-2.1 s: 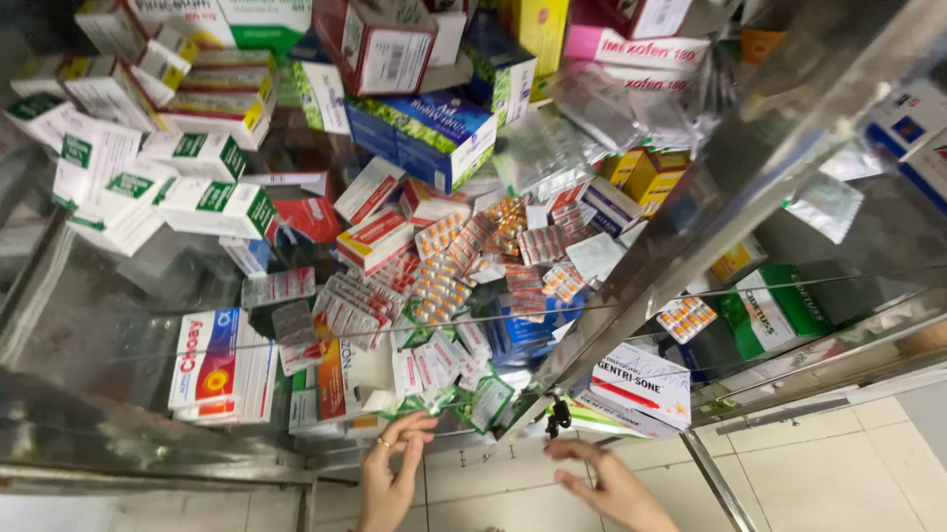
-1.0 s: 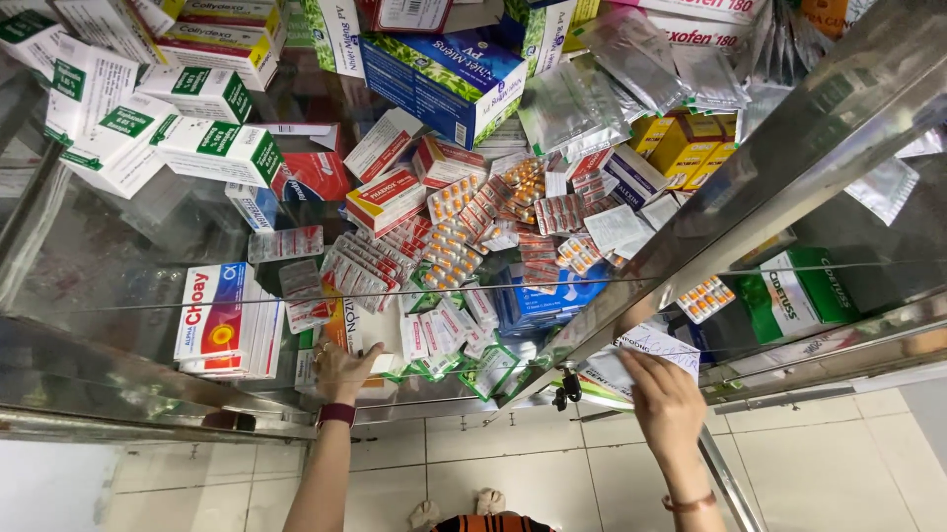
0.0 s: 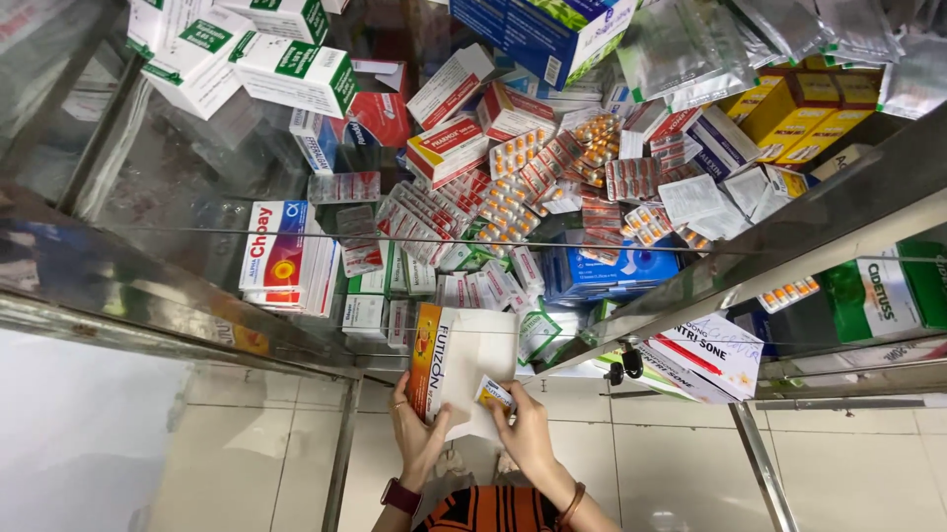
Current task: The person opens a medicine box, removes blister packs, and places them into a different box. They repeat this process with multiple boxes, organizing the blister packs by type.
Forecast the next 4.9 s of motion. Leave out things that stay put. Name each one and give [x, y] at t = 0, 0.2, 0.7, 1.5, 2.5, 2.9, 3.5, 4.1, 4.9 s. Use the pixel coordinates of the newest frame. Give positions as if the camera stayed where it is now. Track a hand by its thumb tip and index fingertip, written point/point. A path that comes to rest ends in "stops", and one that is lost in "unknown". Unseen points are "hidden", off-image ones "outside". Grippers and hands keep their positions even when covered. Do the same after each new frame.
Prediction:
white and orange Futizon medicine box: [462, 366] [470, 366] [482, 402] [576, 459] [569, 460] [578, 438] [565, 456] [555, 457] [554, 465]
white and yellow medicine sachet: [496, 396] [499, 399] [517, 411] [614, 467] [605, 489] [628, 479] [623, 473] [619, 468] [612, 463]
left hand: [449, 405]/[403, 375] [453, 407]/[406, 378] [476, 429]/[428, 366] [519, 462]/[506, 455] [531, 481]/[532, 476] [507, 432]/[559, 428] [519, 455]/[505, 444] [499, 484]/[508, 414] [500, 477]/[503, 423]
right hand: [492, 400]/[500, 389] [499, 397]/[505, 393] [522, 403]/[520, 399] [615, 457]/[615, 450] [615, 483]/[655, 461] [635, 478]/[651, 463] [629, 462]/[639, 450] [623, 463]/[631, 458] [620, 457]/[635, 450]

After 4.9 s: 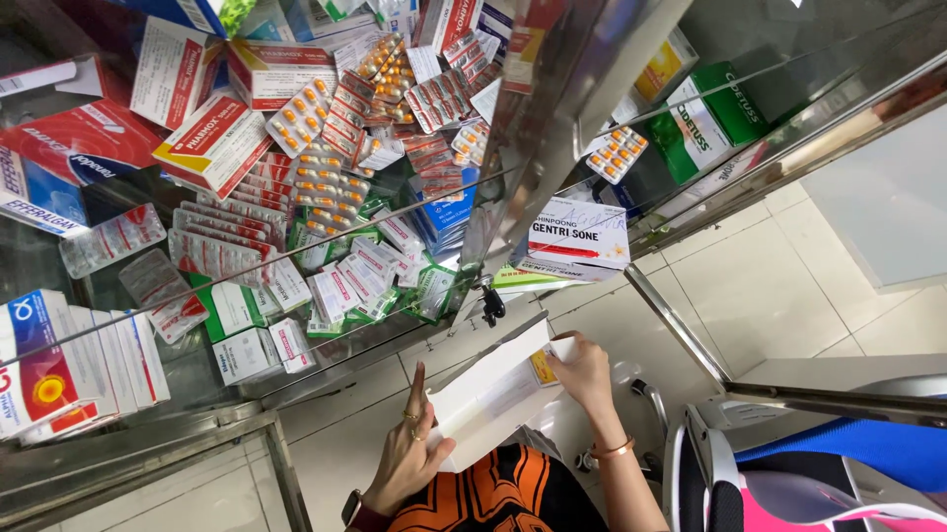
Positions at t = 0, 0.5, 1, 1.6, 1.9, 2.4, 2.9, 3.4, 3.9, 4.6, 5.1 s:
white and orange Futizon medicine box: [493, 399] [480, 398] [477, 383] [502, 359] [499, 356] [500, 357] [503, 363] [504, 364] [502, 365] [507, 353] [506, 348]
white and yellow medicine sachet: [543, 368] [535, 373] [522, 355] [535, 323] [530, 325] [533, 322] [542, 328] [537, 331] [533, 335] hidden hidden
white and yellow medicine sachet: hidden hidden hidden hidden [594, 117] [605, 235] [595, 320] [561, 341] [540, 326] [539, 317] [518, 339]
left hand: [453, 434]/[428, 389] [435, 425]/[426, 374] [448, 412]/[426, 367] [485, 395]/[445, 355] [479, 396]/[441, 360] [478, 396]/[442, 359] [483, 397]/[450, 357] [486, 397]/[451, 358] [490, 396]/[455, 357] [504, 388]/[462, 350] [495, 383]/[455, 348]
right hand: [549, 358]/[560, 344] [540, 367]/[547, 355] [529, 354]/[555, 320] [613, 163]/[626, 133] [607, 122]/[613, 92] [632, 233]/[628, 193] [579, 296]/[575, 297] [566, 358]/[561, 301] [555, 337]/[552, 333] [537, 326]/[546, 314] [533, 335]/[534, 315]

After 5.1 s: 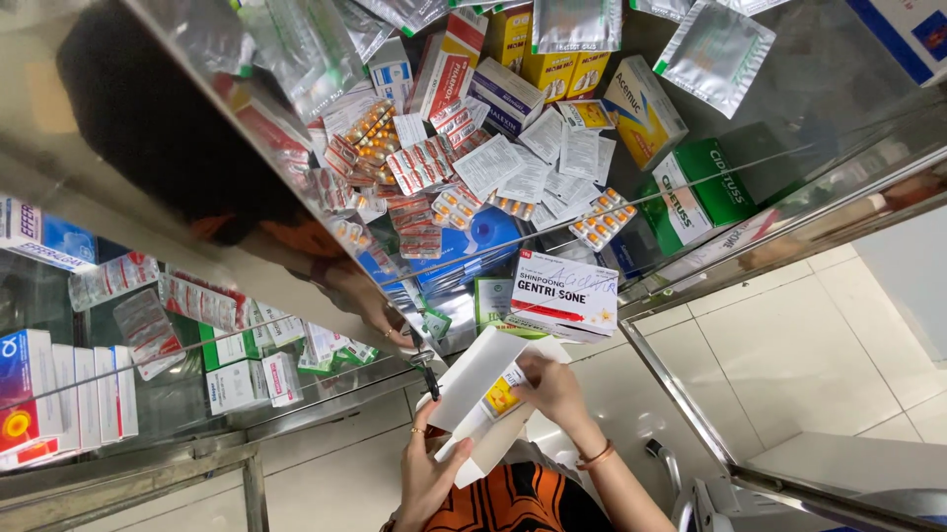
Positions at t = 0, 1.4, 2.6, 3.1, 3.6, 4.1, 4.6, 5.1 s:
white and yellow medicine sachet: hidden [541, 230] [515, 387] [516, 392] [500, 389] [508, 388] hidden hidden
white and yellow medicine sachet: [580, 152] [580, 152] [580, 152] [594, 162] [607, 181] [549, 386] [510, 385] [507, 395]
right hand: [518, 390]/[521, 369] [572, 231]/[565, 227] [544, 379]/[550, 377] [596, 192]/[603, 155] [636, 184]/[635, 171] [559, 377]/[548, 368] [518, 430]/[505, 419] [528, 216]/[532, 179]

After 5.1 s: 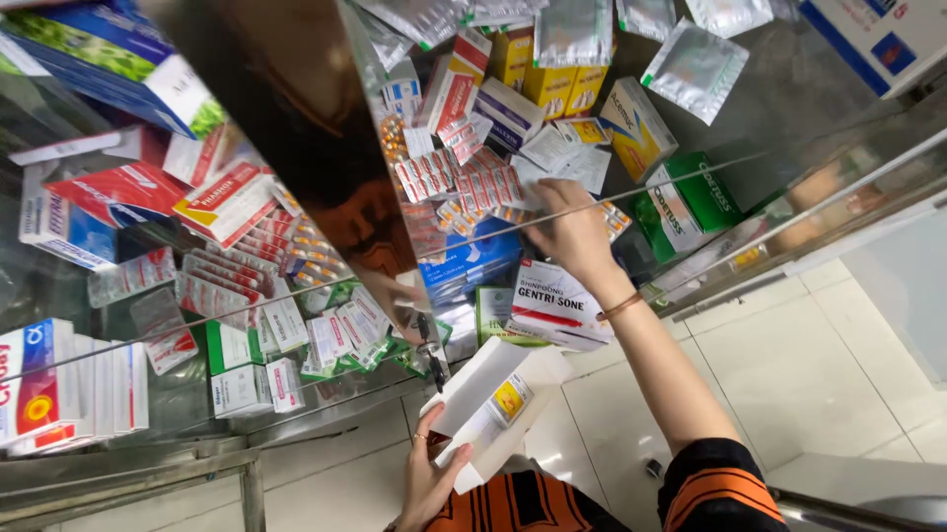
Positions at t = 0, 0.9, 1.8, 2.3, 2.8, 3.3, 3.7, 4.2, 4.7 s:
white and yellow medicine sachet: [533, 186] [545, 348] [510, 395] [506, 398] [500, 394] [507, 397] [514, 378] [526, 388] [520, 380]
white and yellow medicine sachet: [583, 132] [583, 132] [583, 132] [581, 129] [592, 136] [549, 384] [479, 429] [485, 425] [481, 419]
right hand: [531, 223]/[535, 188] [584, 346]/[577, 346] [547, 330]/[550, 325] [562, 140]/[594, 114] [581, 150]/[584, 150] [579, 353]/[563, 361] [494, 417]/[488, 415] [554, 292]/[548, 287] [553, 153]/[556, 144]

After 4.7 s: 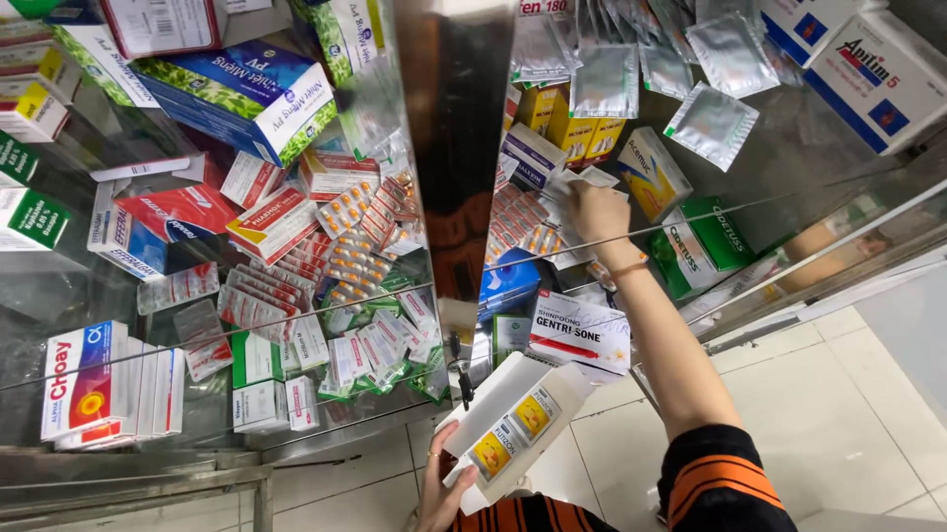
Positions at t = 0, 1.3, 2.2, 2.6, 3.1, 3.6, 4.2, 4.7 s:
white and yellow medicine sachet: [567, 185] [544, 420] [538, 416] [554, 412] [549, 414] stops
white and yellow medicine sachet: hidden hidden [554, 356] [506, 442] [500, 456] [495, 451] [497, 455] hidden
white and yellow medicine sachet: hidden hidden hidden hidden [566, 229] [571, 214] [549, 396] [504, 444]
right hand: [569, 195]/[572, 187] [561, 328]/[562, 316] [579, 338]/[568, 333] [515, 466]/[505, 471] [560, 231]/[565, 210] [566, 208]/[570, 198] [564, 386]/[550, 382] [516, 440]/[503, 432]

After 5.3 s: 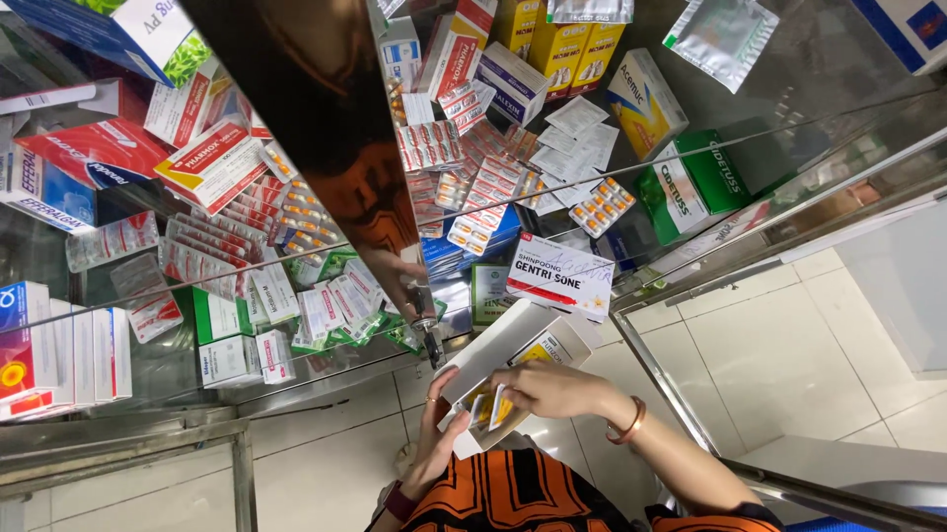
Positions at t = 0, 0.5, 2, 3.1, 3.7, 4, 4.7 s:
white and yellow medicine sachet: [497, 406] [486, 408] [480, 410] [487, 412] [477, 408] [484, 409] [486, 410]
white and yellow medicine sachet: hidden hidden [615, 152] [536, 362] [523, 358] [533, 362] [535, 361]
white and yellow medicine sachet: [577, 117] [577, 117] [577, 117] [577, 117] [576, 126] [577, 130] [549, 322]
right hand: [503, 395]/[498, 389] [505, 400]/[496, 397] [650, 153]/[644, 152] [568, 180]/[578, 151] [584, 135]/[586, 132] [563, 146]/[590, 117] [561, 318]/[545, 314]

